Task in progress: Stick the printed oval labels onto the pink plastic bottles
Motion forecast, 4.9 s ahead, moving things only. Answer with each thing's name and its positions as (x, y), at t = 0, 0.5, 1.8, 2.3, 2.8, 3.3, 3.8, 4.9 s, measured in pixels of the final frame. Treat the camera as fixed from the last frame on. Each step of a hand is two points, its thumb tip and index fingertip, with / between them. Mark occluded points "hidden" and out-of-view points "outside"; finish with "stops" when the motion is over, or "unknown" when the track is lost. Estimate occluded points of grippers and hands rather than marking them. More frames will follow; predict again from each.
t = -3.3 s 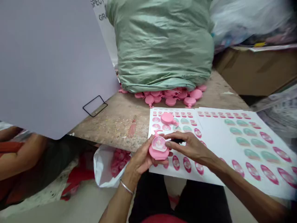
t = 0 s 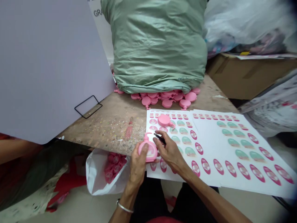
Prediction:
pink plastic bottle: (148, 151) (123, 131) (116, 133) stops
pink plastic bottle: (164, 120) (161, 128) (157, 132) (158, 133) (159, 134) (159, 133) (160, 133) (151, 134)
small black blade tool: (161, 138) (173, 126) (173, 128) (178, 131) (179, 134) (178, 133) (179, 133) (169, 122)
pink printed oval label: (148, 150) hidden (116, 133) stops
pink printed oval label: (163, 129) hidden hidden (160, 130) (160, 132) (160, 131) (161, 132) (152, 133)
left hand: (142, 141)/(142, 141) (132, 130)/(129, 123) (160, 126)/(159, 126) (151, 122)/(160, 123) (151, 123)/(162, 125) (150, 123)/(161, 124) (153, 122)/(163, 124) (151, 126)/(153, 127)
right hand: (156, 137)/(157, 129) (169, 131)/(168, 130) (168, 128)/(172, 129) (168, 129)/(165, 126) (168, 132)/(166, 129) (167, 131)/(165, 128) (168, 131)/(166, 128) (163, 121)/(165, 117)

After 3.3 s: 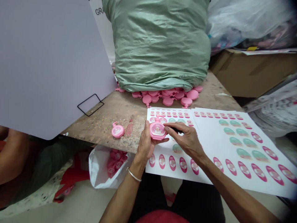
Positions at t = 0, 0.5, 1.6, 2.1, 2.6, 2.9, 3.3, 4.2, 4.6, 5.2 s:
pink plastic bottle: (158, 131) (159, 130) (150, 131) (131, 123) (128, 125) stops
pink plastic bottle: (168, 101) (168, 101) (168, 101) (167, 100) (146, 128) (148, 128) (148, 129) (150, 129) (150, 130) (146, 129)
small black blade tool: (176, 130) (176, 130) (168, 120) (166, 119) (164, 118) (162, 124) (162, 127) (163, 126) (161, 126) (169, 128)
pink printed oval label: (158, 129) (159, 129) (151, 130) (138, 127) (128, 125) stops
pink printed oval label: (154, 126) (154, 126) (154, 126) (154, 126) (154, 126) hidden hidden hidden hidden (158, 117)
left hand: (149, 121)/(160, 122) (151, 119)/(162, 122) (150, 124)/(152, 124) (136, 118)/(134, 115) (150, 121)/(150, 122) (149, 121)/(149, 122) (149, 123)/(150, 124) (150, 123)/(151, 125) (150, 124)/(151, 125) (146, 123)/(147, 122)
right hand: (165, 128)/(163, 126) (166, 128)/(164, 125) (162, 119)/(165, 115) (164, 101)/(172, 99) (163, 119)/(162, 120) (162, 124)/(162, 125) (161, 126)/(161, 128) (161, 125)/(162, 128) (156, 125)/(160, 127) (164, 116)/(164, 120)

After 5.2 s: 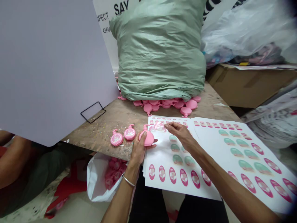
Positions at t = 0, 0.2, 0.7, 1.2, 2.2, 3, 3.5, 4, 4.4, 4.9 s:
pink plastic bottle: (147, 138) (154, 143) (158, 145) (157, 144) (157, 143) (134, 134) (138, 135) stops
pink plastic bottle: (186, 111) (186, 111) (186, 111) (186, 111) (186, 111) (186, 110) (172, 152) (158, 132) (158, 133) (155, 130)
small black blade tool: (169, 137) (173, 139) (177, 144) (176, 143) (177, 142) (186, 143) (193, 143) (169, 127) (171, 128) (179, 125)
pink printed oval label: (159, 126) (156, 139) (159, 143) (157, 143) (157, 141) (145, 136) (140, 134) stops
left hand: (148, 132)/(149, 131) (148, 133)/(156, 134) (151, 136)/(159, 136) (149, 135)/(158, 135) (161, 140)/(161, 136) (136, 128)/(134, 128) (178, 154)/(176, 144) (161, 125)/(160, 126) (160, 126)/(159, 127) (158, 124)/(157, 126)
right hand: (165, 125)/(165, 129) (164, 136)/(160, 134) (165, 142)/(163, 138) (164, 141)/(162, 137) (165, 141)/(164, 137) (185, 113)/(189, 115) (192, 150)/(192, 151) (170, 126)/(169, 127) (170, 128)/(170, 130) (171, 124)/(172, 126)

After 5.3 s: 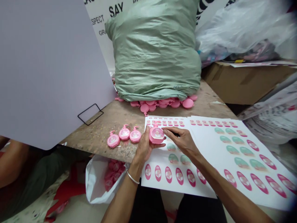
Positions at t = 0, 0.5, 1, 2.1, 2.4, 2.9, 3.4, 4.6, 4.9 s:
pink plastic bottle: (113, 141) (113, 141) (113, 141) (113, 141) (113, 141) (107, 143) (91, 161) hidden hidden
pink plastic bottle: (124, 133) (124, 133) (124, 133) (124, 133) (124, 133) (111, 129) (96, 155) hidden hidden
pink plastic bottle: (135, 136) (135, 136) (135, 136) (135, 136) (135, 136) (135, 136) (101, 167) hidden hidden
pink plastic bottle: (156, 135) (157, 136) (157, 135) (147, 138) (143, 134) (131, 136) (108, 158) hidden hidden
pink plastic bottle: (144, 108) (144, 108) (144, 108) (144, 108) (144, 108) (145, 110) (145, 110) (151, 144) (143, 148)
small black blade tool: (175, 134) (175, 135) (175, 135) (165, 123) (147, 114) (143, 118) (110, 158) (157, 129) (158, 126)
pink printed oval label: (113, 140) (113, 140) (113, 140) (113, 140) (113, 140) (107, 142) hidden hidden hidden
pink printed oval label: (124, 133) (124, 133) (124, 133) (124, 133) (124, 133) (111, 128) (96, 154) hidden hidden
pink printed oval label: (135, 135) (135, 135) (135, 135) (135, 135) (135, 135) (135, 135) (95, 168) hidden hidden
pink printed oval label: (157, 133) (157, 134) (157, 133) (147, 137) (140, 136) (131, 135) (108, 158) hidden hidden
left hand: (149, 126)/(159, 127) (150, 126)/(159, 126) (148, 125)/(159, 127) (145, 130)/(147, 133) (142, 129)/(141, 128) (111, 127)/(112, 124) (92, 146)/(101, 146) (154, 148)/(154, 136) (147, 144)/(146, 142)
right hand: (164, 132)/(161, 129) (163, 133)/(161, 130) (163, 132)/(161, 130) (155, 124)/(160, 119) (144, 114)/(148, 115) (139, 126)/(142, 115) (109, 166)/(105, 148) (155, 132)/(162, 139) (157, 125)/(159, 129)

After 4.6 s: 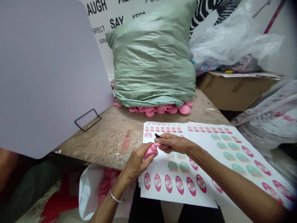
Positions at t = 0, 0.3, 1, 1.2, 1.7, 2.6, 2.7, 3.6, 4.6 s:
pink plastic bottle: (150, 151) (143, 155) (147, 145) (148, 146) (154, 149) (160, 156) stops
small black blade tool: (158, 136) (157, 132) (157, 134) (157, 133) (161, 137) (176, 150) (175, 149) stops
pink printed oval label: (148, 135) (148, 135) (148, 135) (149, 136) (149, 128) (161, 154) stops
left hand: (155, 156)/(155, 143) (147, 151)/(146, 148) (150, 138)/(149, 138) (151, 140)/(151, 139) (158, 146)/(158, 142) (155, 145)/(164, 147) (155, 144)/(164, 147) (150, 142)/(163, 145) (158, 147)/(164, 145)
right hand: (156, 139)/(163, 146) (157, 131)/(158, 135) (156, 133)/(156, 135) (154, 133)/(156, 134) (148, 132)/(151, 131) (167, 151)/(163, 149) (167, 152)/(163, 149) (165, 151)/(161, 147) (165, 150)/(161, 147)

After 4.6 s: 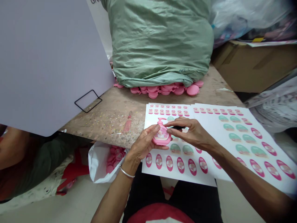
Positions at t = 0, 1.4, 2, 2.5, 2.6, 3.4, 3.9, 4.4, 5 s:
pink plastic bottle: (161, 136) (159, 134) (160, 136) (165, 143) (168, 144) (200, 154) (179, 157) (156, 140) (166, 138)
small black blade tool: (177, 128) (168, 122) (178, 126) (182, 138) (186, 139) (228, 153) (198, 157) (176, 139) hidden
pink printed oval label: (161, 133) (157, 130) (161, 135) (168, 144) (172, 146) (223, 165) (187, 166) (154, 140) (169, 137)
left hand: (160, 127)/(167, 125) (154, 128)/(159, 122) (151, 125)/(165, 126) (155, 129)/(170, 133) (159, 130)/(173, 134) (195, 136)/(207, 145) (176, 137)/(188, 149) (153, 126)/(162, 133) (164, 124)/(171, 130)
right hand: (168, 130)/(164, 126) (161, 123)/(161, 119) (180, 127)/(177, 126) (177, 139)/(176, 137) (180, 140)/(179, 138) (219, 152)/(217, 151) (191, 154)/(194, 155) (170, 137)/(168, 128) (172, 133)/(170, 134)

